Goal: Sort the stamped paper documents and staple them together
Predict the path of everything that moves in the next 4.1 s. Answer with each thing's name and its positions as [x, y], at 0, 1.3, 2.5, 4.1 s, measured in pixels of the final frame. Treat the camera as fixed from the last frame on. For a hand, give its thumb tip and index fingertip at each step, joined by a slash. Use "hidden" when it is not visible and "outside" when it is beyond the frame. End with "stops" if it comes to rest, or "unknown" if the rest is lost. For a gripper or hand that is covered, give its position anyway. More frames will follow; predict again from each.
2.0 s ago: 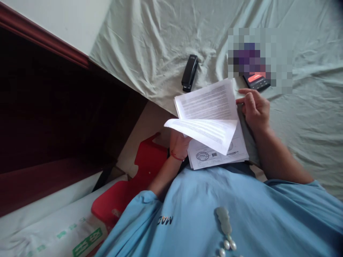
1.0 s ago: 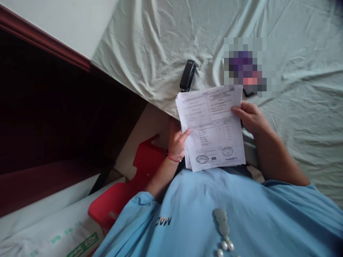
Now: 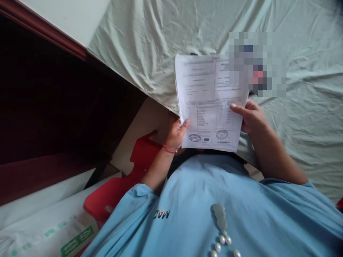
stack of stamped paper documents: [212, 104] [202, 82] [208, 126] [206, 130]
left hand: [191, 119]/[193, 116] [187, 102]/[188, 98] [184, 116]/[187, 116] [170, 105]/[189, 104]
right hand: [229, 104]/[225, 103] [237, 92]/[229, 95] [233, 114]/[231, 118] [226, 114]/[220, 112]

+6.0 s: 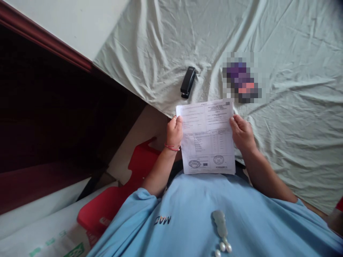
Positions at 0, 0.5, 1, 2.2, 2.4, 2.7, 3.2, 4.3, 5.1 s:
stack of stamped paper documents: [207, 137] [207, 138] [207, 137] [206, 134] [204, 133] [200, 131] [199, 131] [205, 132] [212, 124]
left hand: [181, 114]/[183, 122] [180, 114]/[184, 120] [181, 114]/[185, 117] [184, 130]/[188, 135] [182, 129]/[185, 135] [178, 126]/[179, 134] [177, 126]/[180, 131] [185, 139]/[186, 137] [184, 139]/[182, 135]
right hand: [229, 117]/[224, 122] [229, 118]/[224, 121] [230, 117]/[224, 122] [225, 111]/[224, 117] [223, 111]/[224, 117] [221, 116]/[222, 116] [219, 117]/[222, 116] [230, 113]/[230, 117] [243, 106]/[243, 110]

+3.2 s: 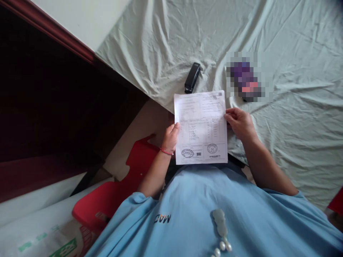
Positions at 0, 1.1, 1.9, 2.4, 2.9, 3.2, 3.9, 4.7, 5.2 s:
stack of stamped paper documents: [200, 128] [207, 129] [214, 122] [207, 129] [209, 130] [209, 126] [207, 128] [211, 124] [211, 123]
left hand: [180, 122]/[182, 128] [186, 135]/[187, 134] [186, 135]/[184, 131] [188, 136]/[183, 131] [183, 132]/[183, 132] [182, 133]/[180, 134] [185, 134]/[182, 132] [181, 132]/[180, 133] [181, 131]/[181, 132]
right hand: [222, 115]/[224, 114] [232, 111]/[232, 115] [245, 105]/[245, 109] [230, 112]/[230, 107] [229, 115]/[227, 113] [231, 113]/[229, 110] [226, 114]/[229, 116] [230, 113]/[230, 113] [230, 113]/[232, 113]

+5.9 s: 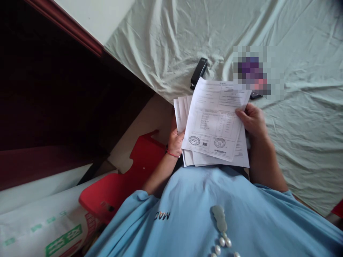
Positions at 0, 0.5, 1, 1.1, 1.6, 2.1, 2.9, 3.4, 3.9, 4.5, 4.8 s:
stack of stamped paper documents: [214, 123] [214, 124] [220, 121] [220, 121] [218, 119] [220, 122] [224, 119] [219, 120] [217, 115] [221, 117] [224, 117]
left hand: [189, 129]/[186, 127] [190, 130]/[188, 128] [184, 125]/[184, 127] [184, 125]/[185, 127] [181, 124]/[182, 125] [178, 121]/[177, 119] [179, 123]/[179, 117] [190, 124]/[189, 125] [183, 120]/[179, 123] stops
right hand: [234, 111]/[234, 109] [230, 114]/[233, 108] [241, 112]/[241, 107] [242, 113]/[241, 106] [241, 110]/[243, 105] [242, 114]/[241, 110] [248, 112]/[250, 109] [238, 113]/[238, 110] [241, 110]/[242, 107] [250, 112]/[249, 107] unknown

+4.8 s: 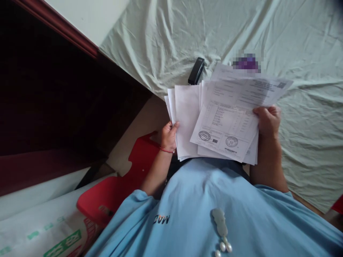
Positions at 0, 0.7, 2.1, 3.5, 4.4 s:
stack of stamped paper documents: [223, 116] [217, 118] [218, 126] [217, 126] [220, 122]
left hand: [180, 122]/[177, 123] [183, 122]/[181, 120] [187, 126]/[187, 127] [185, 126]/[186, 126] [186, 125]/[185, 124]

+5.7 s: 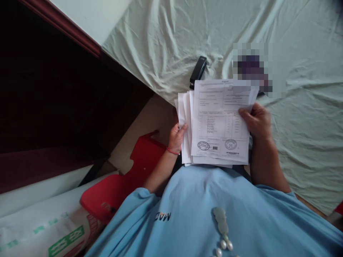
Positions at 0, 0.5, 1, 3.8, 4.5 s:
stack of stamped paper documents: [219, 124] [217, 122] [215, 123] [208, 126] [209, 125]
left hand: [188, 124]/[186, 123] [186, 124]/[184, 123] [186, 125]/[184, 122] [187, 126]/[182, 122] [179, 125]/[174, 124]
right hand: [238, 111]/[239, 106] [238, 110]/[240, 106] [236, 111]/[236, 107] [228, 106]/[228, 101] [227, 108]/[227, 101]

